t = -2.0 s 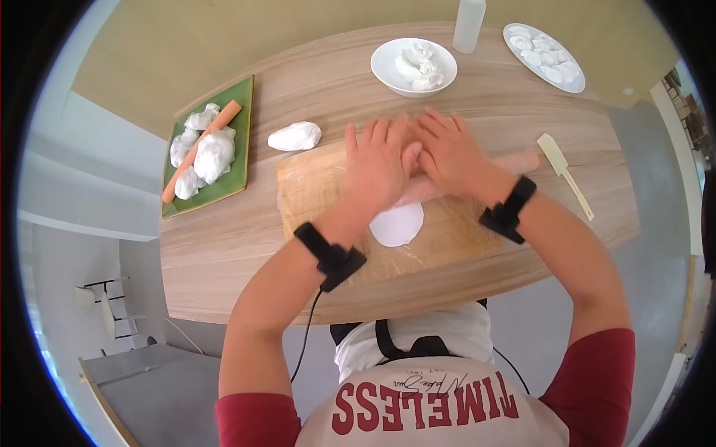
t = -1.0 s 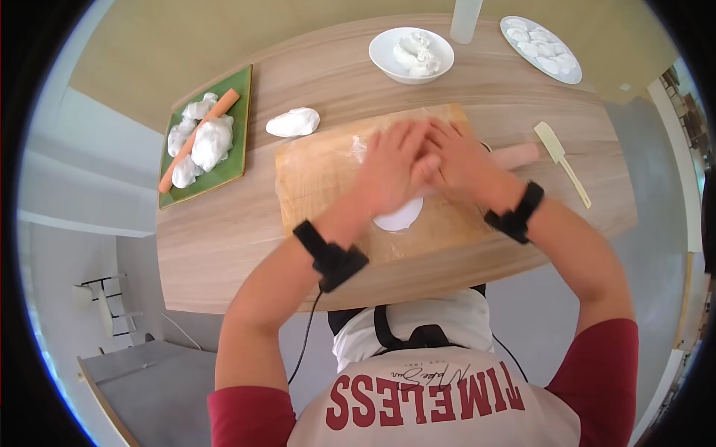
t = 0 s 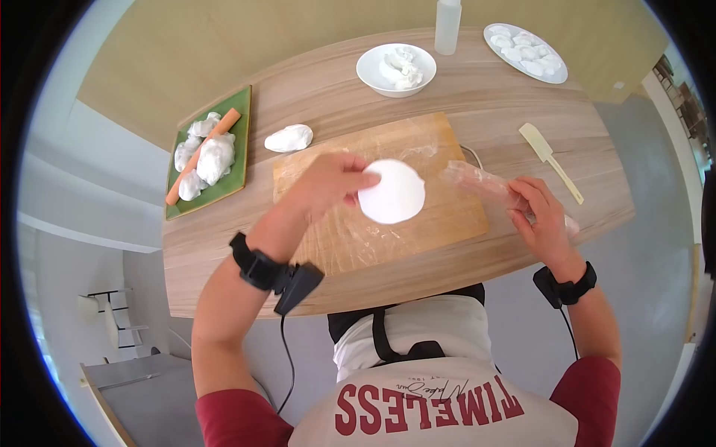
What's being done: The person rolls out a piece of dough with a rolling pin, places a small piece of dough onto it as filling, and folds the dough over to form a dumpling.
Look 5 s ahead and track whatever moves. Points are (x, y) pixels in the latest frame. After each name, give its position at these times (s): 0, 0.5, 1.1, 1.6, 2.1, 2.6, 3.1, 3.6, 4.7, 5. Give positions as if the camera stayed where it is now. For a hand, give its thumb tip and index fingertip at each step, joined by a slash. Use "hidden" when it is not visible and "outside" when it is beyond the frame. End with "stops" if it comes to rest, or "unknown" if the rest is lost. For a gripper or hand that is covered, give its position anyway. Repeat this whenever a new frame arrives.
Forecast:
plastic-wrapped pink rolling pin: (514, 196) (460, 220) (453, 208) (444, 183) (455, 231) (415, 211) (410, 189) (412, 193) (476, 226) (492, 201)
flat round dough wrapper: (392, 191) (384, 213) stops
left hand: (378, 183)/(376, 185) (429, 225)/(427, 189) (428, 195)/(418, 155) (414, 153)/(405, 114) (442, 271)/(435, 214) (403, 222)/(389, 175) (388, 174)/(379, 134) (400, 188)/(388, 141) (375, 204)/(386, 189) (381, 204)/(391, 189)
right hand: (516, 213)/(514, 187) (440, 231)/(432, 216) (426, 203)/(421, 174) (418, 165)/(412, 133) (440, 258)/(429, 227) (400, 233)/(385, 203) (399, 178)/(395, 149) (401, 192)/(397, 154) (495, 237)/(490, 216) (514, 223)/(514, 196)

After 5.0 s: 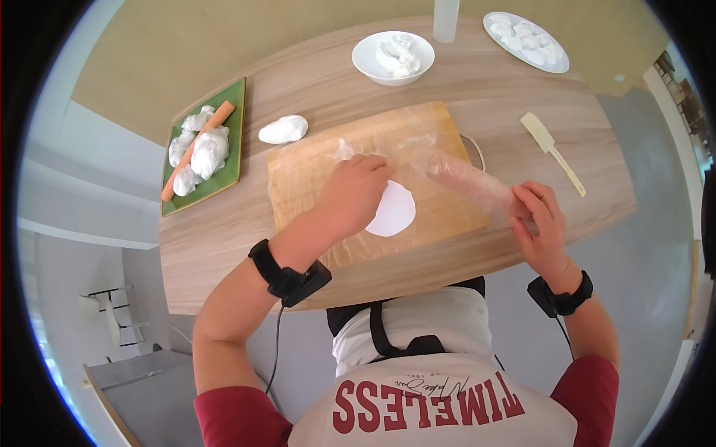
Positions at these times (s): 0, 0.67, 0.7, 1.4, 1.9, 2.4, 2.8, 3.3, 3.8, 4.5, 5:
plastic-wrapped pink rolling pin: (494, 193) (500, 199) (500, 200) (508, 202) (466, 206) (421, 179) (431, 206) (421, 174) (435, 206) (457, 241) (420, 223)
flat round dough wrapper: (387, 208) (389, 210) (390, 210) (389, 207) (385, 207) (385, 207) (385, 207) (385, 207) (385, 207) (385, 208) (364, 211)
left hand: (379, 196)/(389, 181) (380, 213)/(398, 183) (381, 213)/(399, 183) (378, 191)/(379, 185) (356, 167)/(355, 161) (388, 147)/(380, 117) (423, 250)/(414, 199) (385, 155)/(376, 119) (402, 232)/(395, 186) (372, 191)/(374, 178) (316, 200)/(318, 177)
right hand: (517, 216)/(517, 189) (519, 222)/(520, 195) (519, 222)/(521, 195) (525, 226)/(526, 199) (482, 215)/(471, 196) (407, 158)/(403, 135) (432, 234)/(423, 198) (403, 157)/(397, 128) (444, 254)/(422, 205) (483, 252)/(473, 234) (422, 232)/(406, 209)

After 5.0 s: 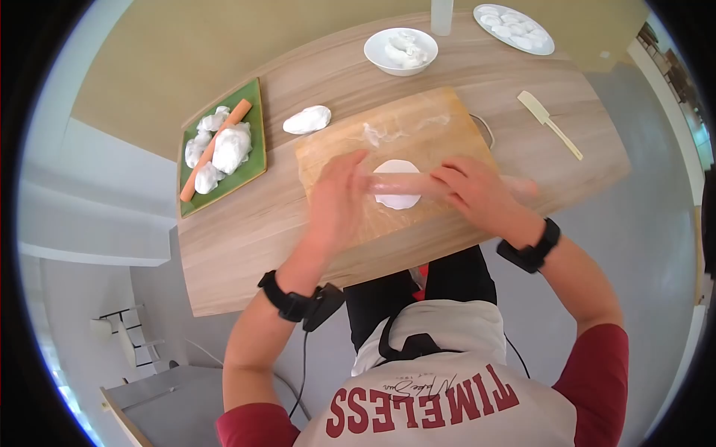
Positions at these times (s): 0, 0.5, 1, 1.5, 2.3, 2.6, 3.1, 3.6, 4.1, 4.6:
plastic-wrapped pink rolling pin: (450, 186) (438, 203) (431, 199) (530, 135) stops
oval white dough lump: (308, 120) (308, 120) (308, 120) (308, 120) (297, 116) (342, 188) (392, 228) (408, 263) (409, 267) (400, 253)
left hand: (356, 172)/(354, 153) (413, 245)/(401, 202) (399, 225)/(385, 188) (349, 185)/(346, 171) (303, 138)/(297, 106) (346, 210)/(343, 170) (384, 223)/(399, 208) (405, 251)/(419, 237) (404, 247)/(423, 240) (405, 252)/(402, 226)
right hand: (452, 194)/(437, 174) (442, 229)/(439, 188) (433, 225)/(424, 191) (528, 145)/(532, 129) (486, 169)/(487, 152) (476, 165)/(476, 149) (430, 202)/(411, 198) (417, 266)/(413, 236) (423, 265)/(417, 228) (419, 240)/(417, 222)

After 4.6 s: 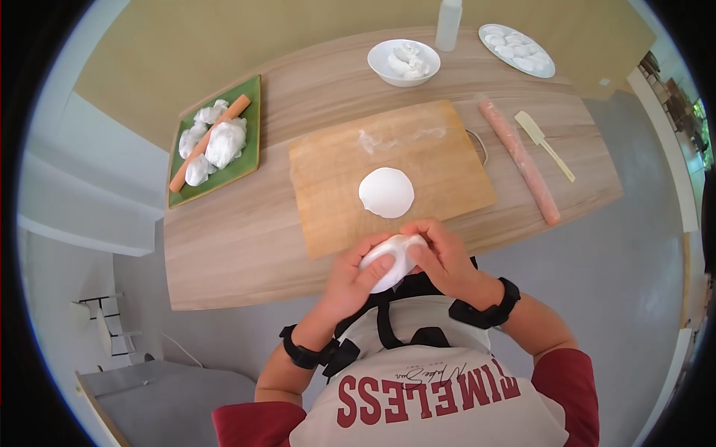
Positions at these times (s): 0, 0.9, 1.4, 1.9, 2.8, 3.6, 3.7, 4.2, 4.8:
oval white dough lump: (388, 261) (375, 252) (377, 250) (373, 266) (370, 254) (367, 250) (362, 248) (301, 133) (305, 118)
small white dough piece: hidden (413, 248) (415, 247) (411, 263) (408, 256) (435, 231) (434, 232) (448, 230) (441, 228)
left hand: (394, 260)/(391, 235) (382, 255)/(380, 230) (389, 259)/(390, 234) (386, 261)/(392, 243) (379, 262)/(379, 229) (368, 241)/(375, 218) (355, 229)/(370, 215) (317, 132)/(307, 113) (322, 120)/(321, 101)
right hand: (408, 250)/(407, 232) (401, 262)/(395, 236) (404, 254)/(399, 242) (406, 266)/(396, 250) (401, 261)/(399, 247) (421, 225)/(412, 222) (415, 232)/(405, 227) (453, 185)/(440, 225) (435, 194)/(418, 192)

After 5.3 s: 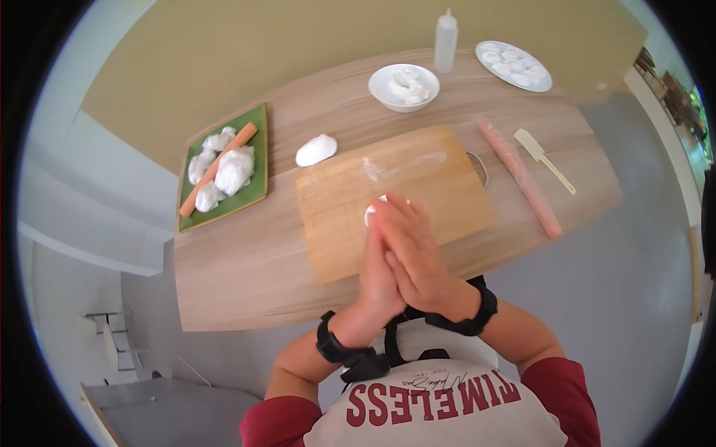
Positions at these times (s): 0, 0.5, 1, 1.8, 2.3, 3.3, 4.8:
small white dough piece: (420, 255) (390, 259) (392, 258) (397, 257) (397, 254) (397, 247) (403, 265)
left hand: (367, 208)/(391, 192) (369, 209)/(414, 188) (354, 220)/(386, 192) (385, 233)/(404, 206) (387, 232)/(407, 202) (377, 233)/(410, 220) (388, 258)/(401, 256)
right hand: (392, 253)/(378, 215) (346, 344)/(324, 289) (368, 284)/(366, 216) (388, 235)/(396, 178) (350, 298)/(337, 244) (404, 245)/(391, 230) (405, 279)/(398, 252)

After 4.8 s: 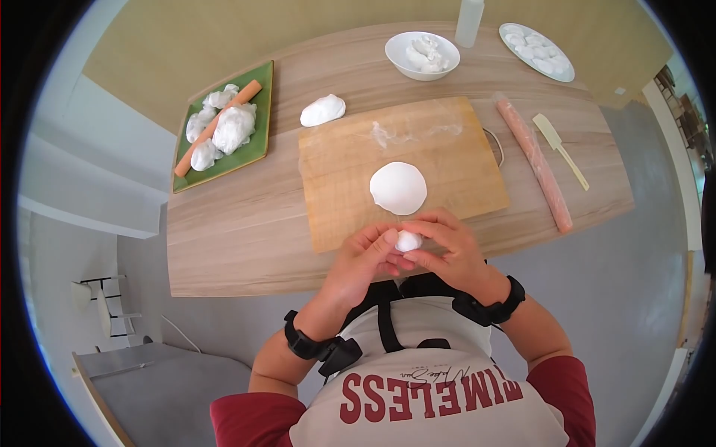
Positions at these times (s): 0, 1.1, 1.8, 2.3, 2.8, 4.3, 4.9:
left hand: (393, 231)/(407, 230) (398, 248)/(401, 229) (403, 251)/(403, 231) (399, 246)/(401, 229) (405, 251)/(407, 228) (413, 251)/(403, 231) (397, 237)/(399, 230)
right hand: (409, 256)/(405, 226) (410, 258)/(407, 231) (414, 252)/(410, 227) (415, 257)/(411, 232) (416, 256)/(414, 232) (419, 234)/(405, 220) (416, 238)/(410, 231)

